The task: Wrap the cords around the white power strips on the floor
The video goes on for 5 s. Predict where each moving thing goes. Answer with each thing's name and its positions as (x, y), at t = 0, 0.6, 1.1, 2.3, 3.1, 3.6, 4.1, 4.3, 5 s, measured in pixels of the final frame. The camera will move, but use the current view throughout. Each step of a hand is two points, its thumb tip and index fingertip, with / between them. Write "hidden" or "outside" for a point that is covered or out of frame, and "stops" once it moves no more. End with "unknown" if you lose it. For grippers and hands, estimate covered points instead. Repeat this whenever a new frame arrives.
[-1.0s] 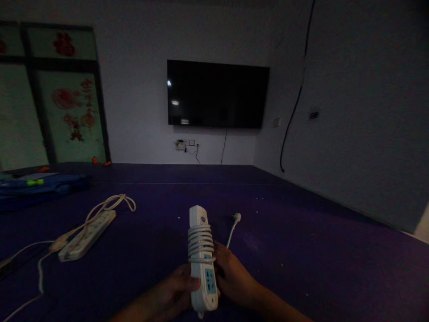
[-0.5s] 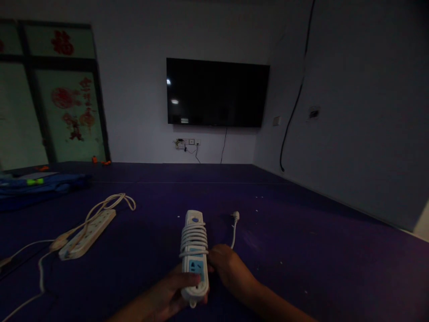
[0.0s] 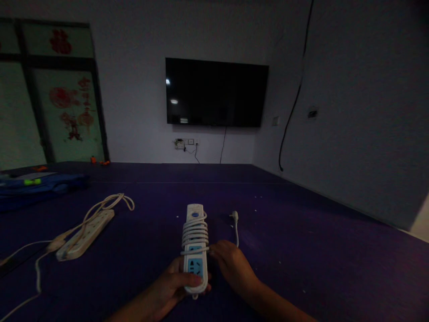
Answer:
white power strip with blue sockets and cord: (195, 246) (193, 243) (195, 248) (192, 237) (204, 249) (205, 246) (204, 243) (201, 243) (190, 242)
left hand: (202, 280)/(205, 264) (200, 276)/(203, 262) (202, 296)/(206, 270) (186, 247)/(191, 247) (190, 258)/(202, 260) (187, 245)/(196, 253) (208, 287)/(190, 234) (200, 270)/(191, 235) (185, 247)/(196, 255)
right hand: (213, 254)/(207, 260) (212, 256)/(208, 260) (212, 259)/(205, 258) (220, 243)/(211, 243) (210, 275)/(203, 256) (208, 267)/(206, 254) (206, 260)/(205, 247) (204, 264)/(204, 254) (221, 245)/(210, 239)

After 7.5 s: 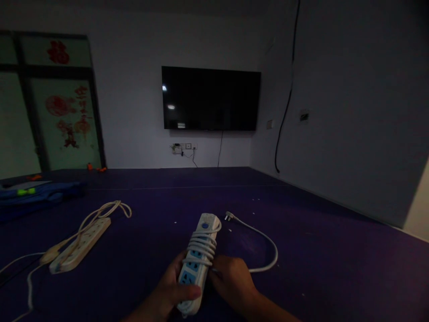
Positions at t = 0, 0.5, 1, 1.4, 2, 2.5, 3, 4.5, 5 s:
white power strip with blue sockets and cord: (199, 259) (201, 252) (201, 252) (198, 248) (186, 246) (191, 246) (196, 252) (181, 259) (182, 260)
left hand: (198, 289)/(196, 252) (203, 292)/(190, 243) (203, 292)/(189, 241) (198, 277)/(189, 243) (184, 254)/(187, 248) (188, 253)/(195, 252) (194, 269)/(191, 241) (186, 256)/(193, 255) (186, 259)/(194, 256)
right hand: (214, 272)/(211, 274) (217, 264)/(214, 275) (214, 264)/(213, 276) (212, 265)/(208, 268) (219, 246)/(213, 247) (212, 263)/(201, 253) (216, 256)/(212, 263) (226, 243)/(227, 251) (217, 248)/(209, 240)

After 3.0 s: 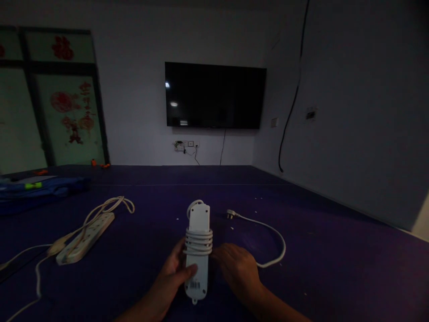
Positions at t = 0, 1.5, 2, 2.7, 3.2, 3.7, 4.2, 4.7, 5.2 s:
white power strip with blue sockets and cord: (198, 249) (183, 255) (184, 256) (189, 260) (189, 258) (186, 258) (183, 253) (188, 257) (192, 256)
left hand: (196, 265)/(193, 238) (188, 253)/(195, 252) (188, 255)/(196, 253) (198, 265)/(194, 258) (188, 258)/(195, 251) (186, 255)/(193, 258) (191, 265)/(189, 249) (195, 272)/(197, 254) (194, 274)/(194, 246)
right hand: (217, 253)/(213, 260) (229, 241)/(229, 248) (219, 246)/(211, 237) (215, 255)/(212, 255) (222, 245)/(219, 244) (231, 237)/(228, 236) (231, 232)/(231, 223) (207, 260)/(211, 258) (218, 251)/(218, 254)

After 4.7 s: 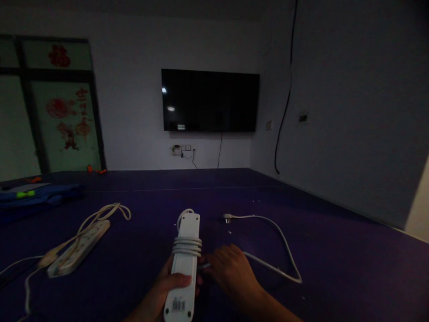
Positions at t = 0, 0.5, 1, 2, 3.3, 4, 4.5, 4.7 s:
white power strip with blue sockets and cord: (185, 264) (188, 262) (190, 267) (178, 259) (190, 264) (190, 268) (179, 254) (188, 264)
left hand: (191, 279)/(194, 260) (191, 281)/(191, 251) (198, 283)/(196, 256) (176, 258)/(195, 264) (190, 268)/(193, 256) (194, 279)/(197, 267) (186, 262)/(188, 250) (193, 280)/(199, 264)
right hand: (205, 266)/(209, 263) (215, 256)/(216, 259) (213, 262)/(213, 259) (225, 245)/(222, 249) (218, 253)/(218, 254) (234, 237)/(236, 237) (220, 246)/(214, 237) (211, 260)/(204, 253)

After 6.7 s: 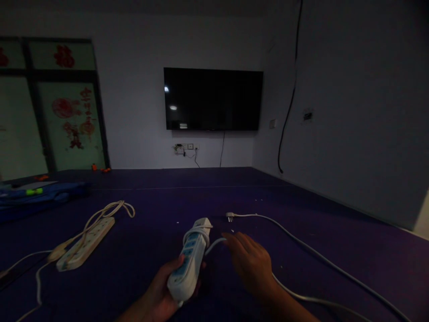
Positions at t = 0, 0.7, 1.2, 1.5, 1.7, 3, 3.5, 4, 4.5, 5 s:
white power strip with blue sockets and cord: (191, 256) (191, 253) (189, 258) (191, 261) (194, 264) (193, 265) (189, 262) (193, 266) (199, 271) (189, 267)
left hand: (186, 252)/(197, 257) (186, 256)/(195, 252) (191, 259)/(192, 256) (194, 272)/(196, 254) (195, 287)/(201, 267) (193, 278)/(201, 265) (188, 273)/(195, 255) (188, 291)/(200, 263) (185, 280)/(202, 270) (189, 269)/(201, 272)
right hand: (230, 242)/(222, 237) (225, 251)/(218, 246) (227, 247)/(220, 243) (216, 264)/(209, 257) (212, 279)/(210, 279) (237, 234)/(234, 233) (230, 234)/(230, 229) (221, 262)/(215, 259) (223, 264)/(220, 267) (217, 261)/(220, 268)

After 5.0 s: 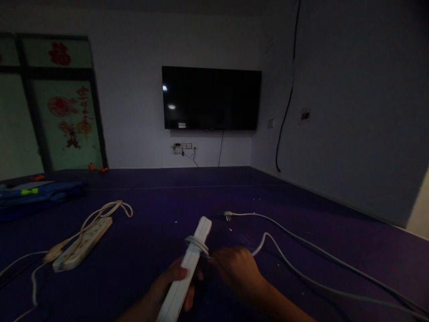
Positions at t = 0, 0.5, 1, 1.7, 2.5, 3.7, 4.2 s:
white power strip with blue sockets and cord: (187, 266) (184, 261) (192, 257) (183, 254) (186, 263) (180, 265) (189, 269)
left hand: (187, 268)/(199, 271) (179, 246)/(198, 255) (189, 259)/(198, 267) (180, 261)/(196, 250) (175, 269)/(202, 267) (181, 256)/(186, 269) (185, 271)/(197, 275)
right hand: (215, 260)/(217, 267) (221, 244)/(220, 250) (228, 236)/(227, 237) (229, 235)/(227, 241) (214, 258)/(218, 260) (240, 227)/(239, 237) (210, 264)/(208, 264)

